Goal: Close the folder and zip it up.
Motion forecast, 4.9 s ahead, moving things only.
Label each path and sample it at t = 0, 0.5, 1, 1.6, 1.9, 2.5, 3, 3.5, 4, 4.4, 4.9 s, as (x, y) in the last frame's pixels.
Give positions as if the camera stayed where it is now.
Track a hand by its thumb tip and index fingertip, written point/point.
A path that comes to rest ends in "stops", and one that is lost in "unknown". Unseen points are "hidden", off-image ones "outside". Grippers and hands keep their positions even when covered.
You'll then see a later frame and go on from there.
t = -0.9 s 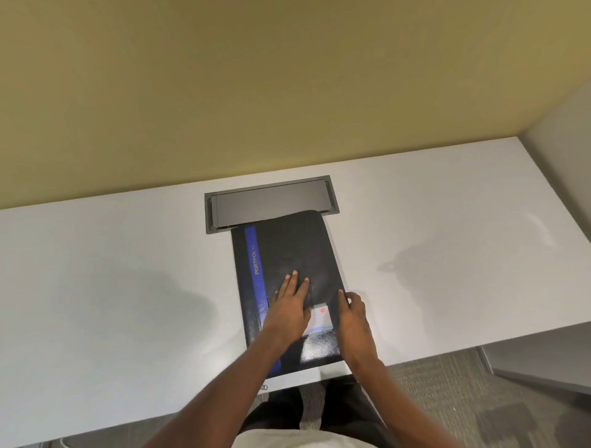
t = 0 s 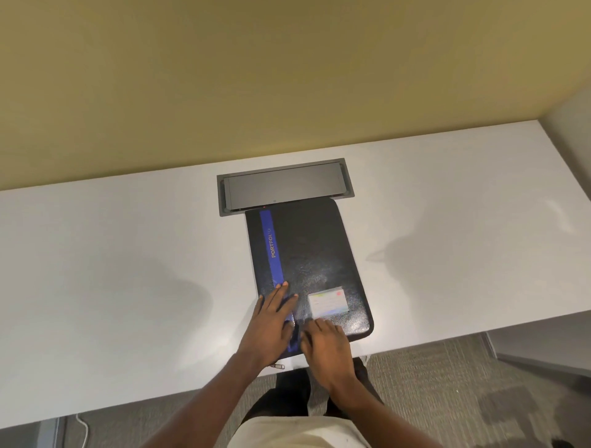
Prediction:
left hand: (289, 321)/(296, 294) (268, 374)/(264, 368) (272, 373)/(267, 379) (267, 372)/(260, 380) (294, 366)/(292, 330) (338, 348)/(325, 291) (333, 349)/(326, 295) (331, 349)/(322, 299) (307, 240)/(291, 214) (308, 213)/(291, 197) (318, 213)/(305, 201)
right hand: (305, 336)/(305, 339) (275, 392)/(293, 382) (282, 393)/(290, 384) (339, 370)/(342, 367) (342, 364)/(346, 363) (346, 362)/(353, 363) (383, 314)/(385, 318) (368, 268)/(372, 272) (363, 267)/(362, 272) (366, 273)/(368, 276) (366, 256)/(367, 257)

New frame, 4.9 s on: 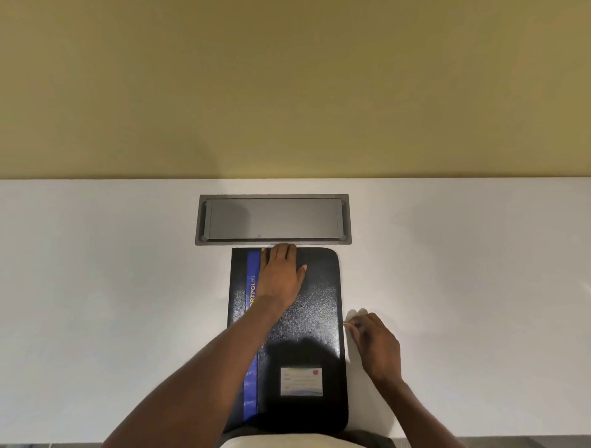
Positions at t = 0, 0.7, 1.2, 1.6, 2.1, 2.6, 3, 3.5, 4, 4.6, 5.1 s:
black portfolio folder with blue stripe: (285, 333) (287, 325) (288, 323) (288, 322) (289, 325) (287, 339) (286, 348) (288, 343) (282, 338) (254, 279) (245, 269)
left hand: (303, 263)/(292, 244) (302, 263)/(295, 247) (305, 267)/(301, 251) (309, 259)/(304, 243) unknown
right hand: (349, 325)/(350, 327) (339, 249)/(337, 248) (298, 238)/(295, 238) (259, 236)/(256, 240) (246, 242)/(248, 235) (282, 247)/(290, 225) (304, 317)/(320, 296) (315, 373)/(348, 345) (313, 352)/(333, 334) (286, 279)/(305, 270) (278, 271)/(292, 264)

